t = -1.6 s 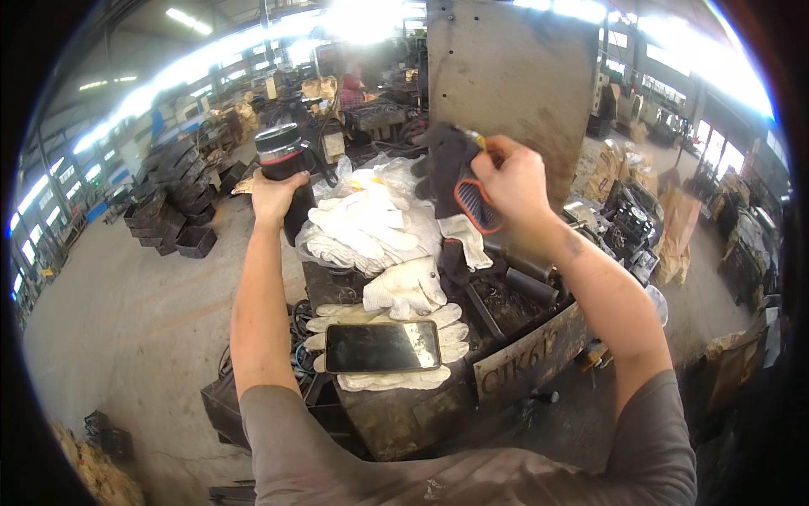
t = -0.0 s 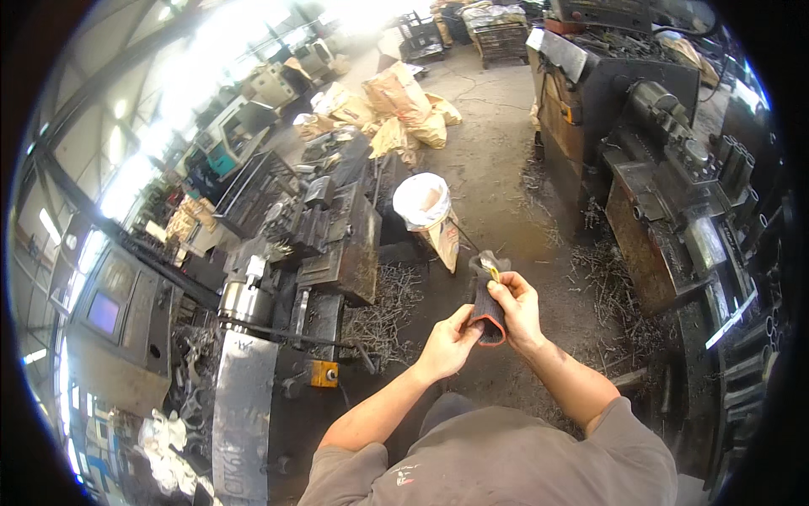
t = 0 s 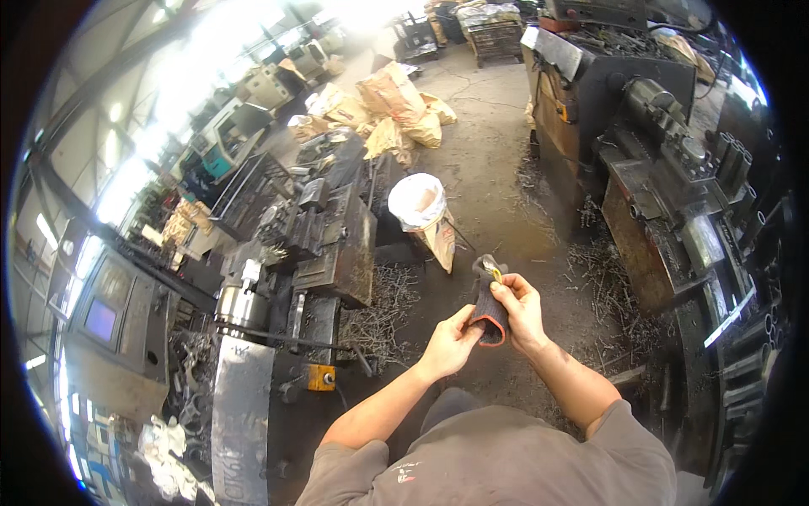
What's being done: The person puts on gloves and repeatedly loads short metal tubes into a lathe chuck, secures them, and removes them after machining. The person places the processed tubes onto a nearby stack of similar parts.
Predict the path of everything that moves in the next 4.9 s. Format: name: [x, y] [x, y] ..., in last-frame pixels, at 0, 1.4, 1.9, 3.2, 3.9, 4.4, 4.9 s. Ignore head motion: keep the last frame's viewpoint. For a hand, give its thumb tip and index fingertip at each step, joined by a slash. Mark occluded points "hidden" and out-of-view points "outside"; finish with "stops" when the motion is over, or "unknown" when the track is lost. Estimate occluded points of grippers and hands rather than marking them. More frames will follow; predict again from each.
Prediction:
left hand: [481, 328]/[485, 310] [558, 196]/[556, 202] [561, 205]/[560, 210] [561, 251]/[563, 255] [566, 233]/[575, 243] [586, 207]/[597, 217] [590, 210]/[602, 212]
right hand: [490, 285]/[491, 284] [563, 198]/[568, 208] [563, 211]/[565, 219] [556, 239]/[557, 246] [554, 225]/[555, 231] [550, 214]/[552, 218] [550, 201]/[553, 206]

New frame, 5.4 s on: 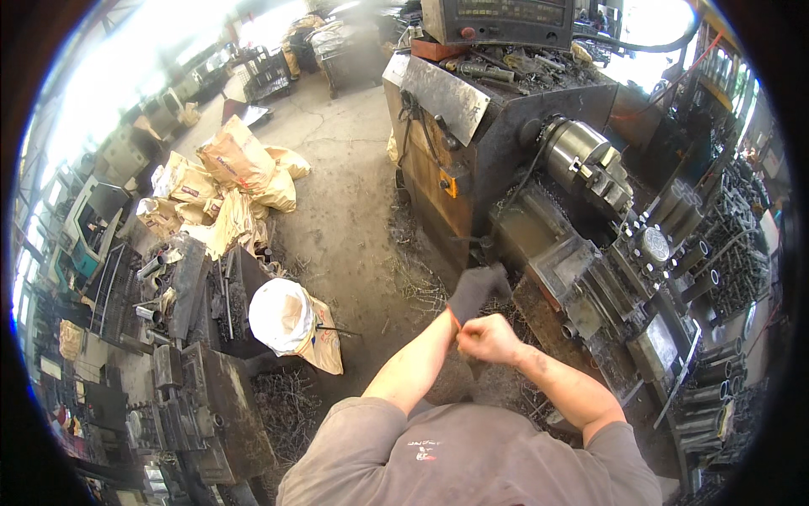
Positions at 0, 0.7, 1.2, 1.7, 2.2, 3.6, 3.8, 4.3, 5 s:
left hand: [504, 285]/[508, 296] [503, 242]/[551, 243] [484, 315]/[482, 331] [474, 332]/[475, 340] [476, 348]/[467, 351] [480, 328]/[475, 328] [491, 339]/[481, 338] [494, 345]/[486, 342] [491, 351]/[485, 345]
right hand: [460, 340]/[462, 340] [456, 325]/[454, 311] [485, 292]/[482, 294] [477, 337]/[474, 326] [475, 348]/[476, 347] [459, 316]/[453, 312] [461, 292]/[444, 296] [462, 294]/[448, 297] [439, 307]/[429, 294]

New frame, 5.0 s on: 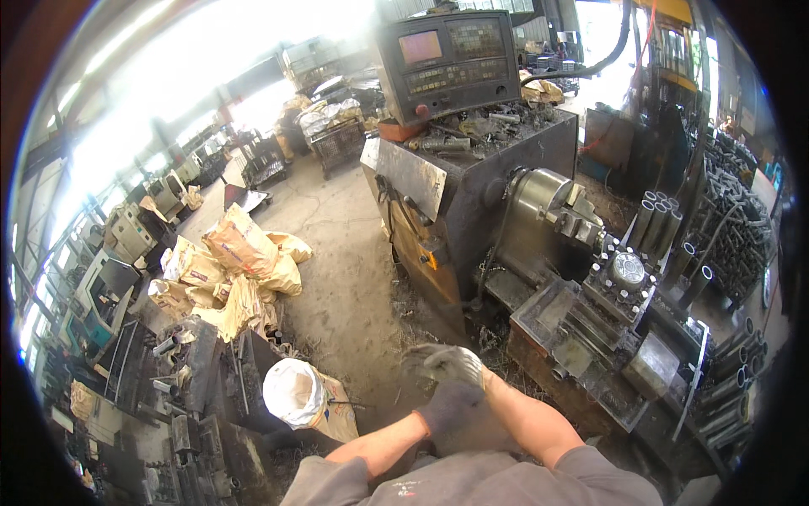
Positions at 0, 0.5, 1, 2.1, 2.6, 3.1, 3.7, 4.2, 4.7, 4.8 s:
left hand: [483, 405]/[478, 400] [466, 364]/[461, 371] [480, 390]/[471, 391] [454, 364]/[455, 358] [456, 357]/[461, 355] [469, 344]/[469, 361] [456, 347]/[453, 361] [416, 275]/[421, 282] [550, 229]/[551, 195] [554, 222]/[555, 186]
right hand: [427, 372]/[418, 361] [440, 371]/[436, 371] [437, 346]/[431, 340] [458, 280]/[412, 284] [428, 299]/[423, 299] [441, 304]/[446, 309] [427, 324]/[433, 325] [556, 202]/[560, 186] [626, 247]/[628, 245] [625, 201]/[628, 194]

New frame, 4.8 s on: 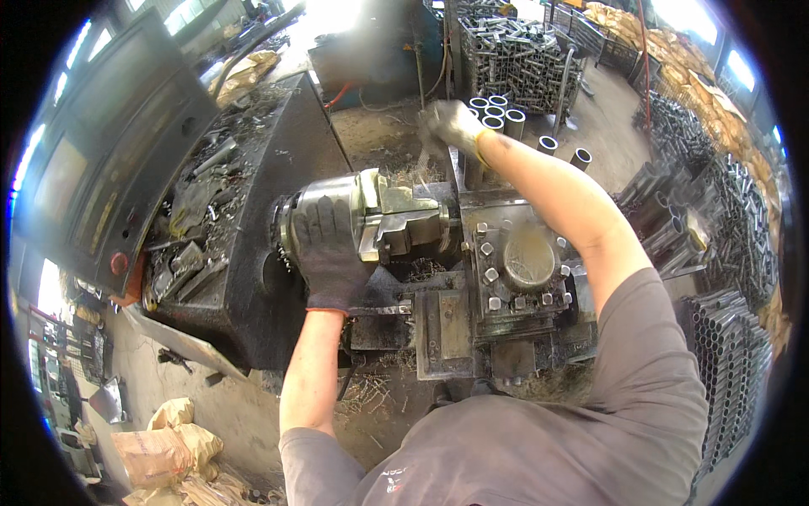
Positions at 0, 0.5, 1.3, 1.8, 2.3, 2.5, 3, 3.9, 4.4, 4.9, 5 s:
short steel tube: [444, 218] [442, 216] [505, 226] [505, 226] hidden hidden hidden [560, 331] [527, 360] [493, 415] [437, 472]
short steel tube: [474, 153] [474, 153] [474, 153] [476, 159] [471, 214] [467, 217] [446, 218] [445, 214] [445, 214] hidden hidden
left hand: [370, 243]/[340, 202] [361, 226]/[357, 170] [452, 222]/[447, 187] [469, 148]/[456, 147] [368, 325]/[369, 320] [293, 385]/[312, 384] [269, 401]/[285, 409] [164, 221]/[135, 200] [332, 380]/[318, 366] outside outside
right hand: [432, 137]/[428, 125] [451, 240]/[460, 227] [526, 237]/[519, 233] [498, 195]/[502, 171] [500, 229]/[507, 212] [490, 236]/[495, 222] [478, 222]/[471, 216] [560, 349]/[570, 298] [514, 368]/[522, 345] [494, 420]/[480, 402] [443, 477]/[424, 466]

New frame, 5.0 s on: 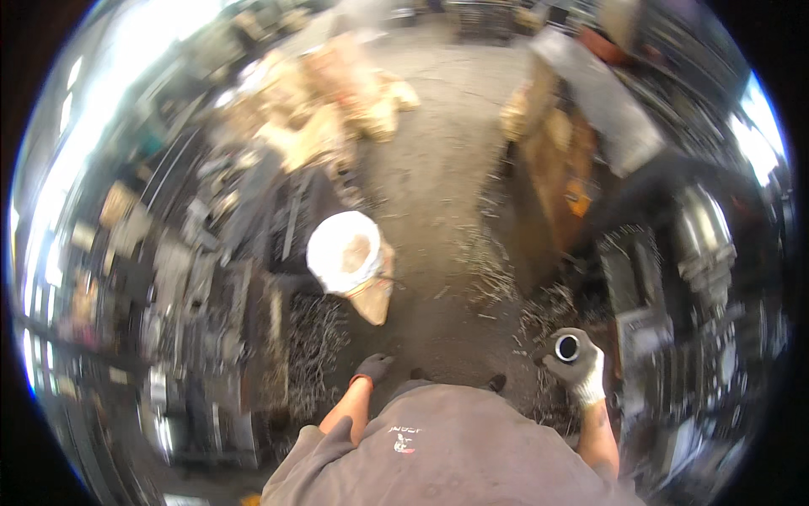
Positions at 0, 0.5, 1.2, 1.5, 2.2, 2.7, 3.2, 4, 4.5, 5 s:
short steel tube: [562, 350] [270, 344] [203, 345] [203, 345] [203, 345] [203, 345] [203, 345] [203, 345] [203, 345] [145, 346]
short steel tube: hidden hidden [176, 371] [176, 371] [176, 371] [176, 371] [171, 333] [169, 271] [175, 200] hidden
left hand: [391, 360]/[388, 360] [333, 449]/[340, 450] outside [276, 490]/[277, 491] [172, 422]/[151, 416] [158, 417]/[142, 422] [171, 369]/[151, 366] [177, 370]/[157, 365] [208, 379]/[201, 375] [278, 494]/[279, 484]
right hand: [547, 358]/[559, 337] [281, 360]/[274, 343] [194, 324]/[187, 327] [176, 359]/[173, 367] [140, 371]/[142, 376] [173, 291]/[173, 293] [179, 375]/[184, 375] [191, 255]/[189, 253] [248, 293]/[238, 283] [153, 319]/[148, 324]

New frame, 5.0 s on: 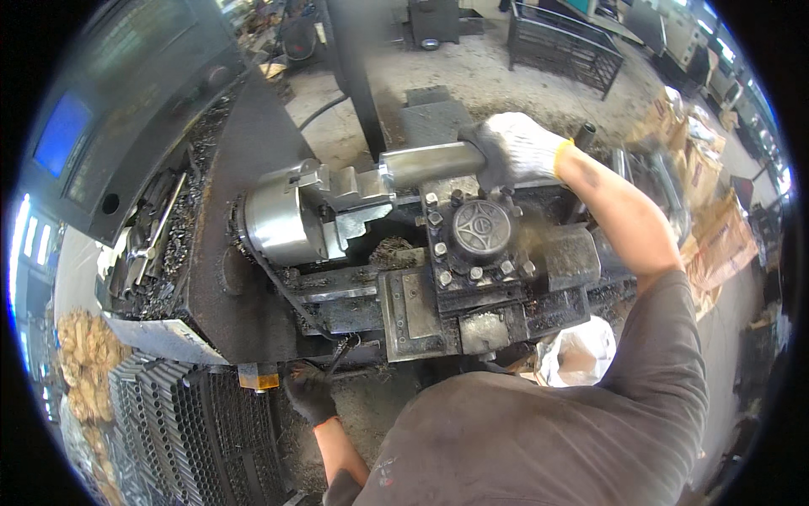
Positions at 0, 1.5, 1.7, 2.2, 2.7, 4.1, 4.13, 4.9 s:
short steel tube: [432, 164] [397, 189] [397, 189] hidden hidden hidden hidden hidden
left hand: [289, 379]/[302, 375] [200, 137]/[173, 114] [207, 135]/[183, 111] [369, 473]/[370, 472] outside outside outside outside
right hand: [492, 178]/[474, 159] [615, 317]/[618, 315] [572, 367]/[575, 366] [488, 342]/[492, 339] [329, 425]/[329, 421] outside outside outside

